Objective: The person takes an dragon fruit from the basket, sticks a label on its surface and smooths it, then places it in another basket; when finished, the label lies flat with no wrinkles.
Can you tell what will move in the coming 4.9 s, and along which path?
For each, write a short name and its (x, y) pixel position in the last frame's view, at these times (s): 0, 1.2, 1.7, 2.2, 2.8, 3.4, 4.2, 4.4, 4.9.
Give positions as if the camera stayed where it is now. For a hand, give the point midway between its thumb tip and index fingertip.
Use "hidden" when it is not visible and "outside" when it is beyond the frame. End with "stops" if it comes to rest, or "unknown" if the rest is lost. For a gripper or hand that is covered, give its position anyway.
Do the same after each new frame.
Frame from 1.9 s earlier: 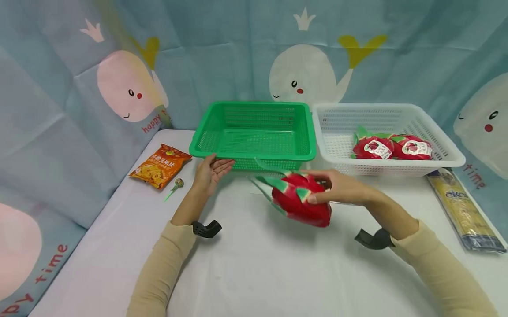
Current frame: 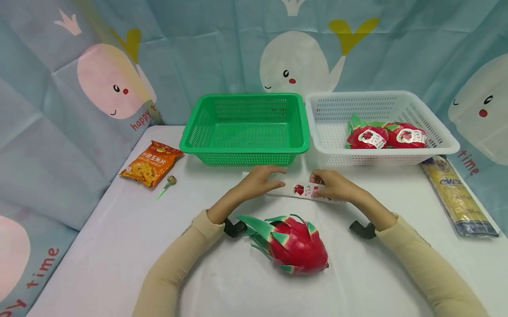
white and red fruit label: (305, 190) (303, 187) (313, 180) (307, 194) (315, 204) (313, 257) (300, 247) stops
left hand: (281, 179) (277, 178) (275, 176) (292, 184) (296, 202) (296, 250) (281, 239) (279, 245) (279, 243)
right hand: (310, 192) (298, 182) (306, 172) (299, 183) (323, 202) (321, 247) (310, 243) stops

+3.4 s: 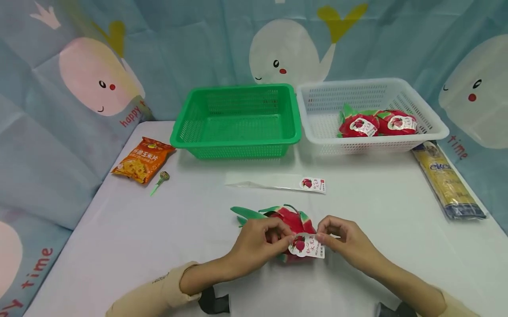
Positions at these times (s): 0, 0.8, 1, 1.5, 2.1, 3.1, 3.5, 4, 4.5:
white and red fruit label: (306, 247) (294, 238) (292, 242) (292, 241) stops
left hand: (289, 241) (275, 230) (272, 236) (272, 235) (281, 240) (277, 238) (277, 237) (273, 238) (229, 164)
right hand: (314, 237) (304, 234) (301, 238) (301, 235) (297, 252) (298, 251) (297, 259) (303, 263) (281, 232)

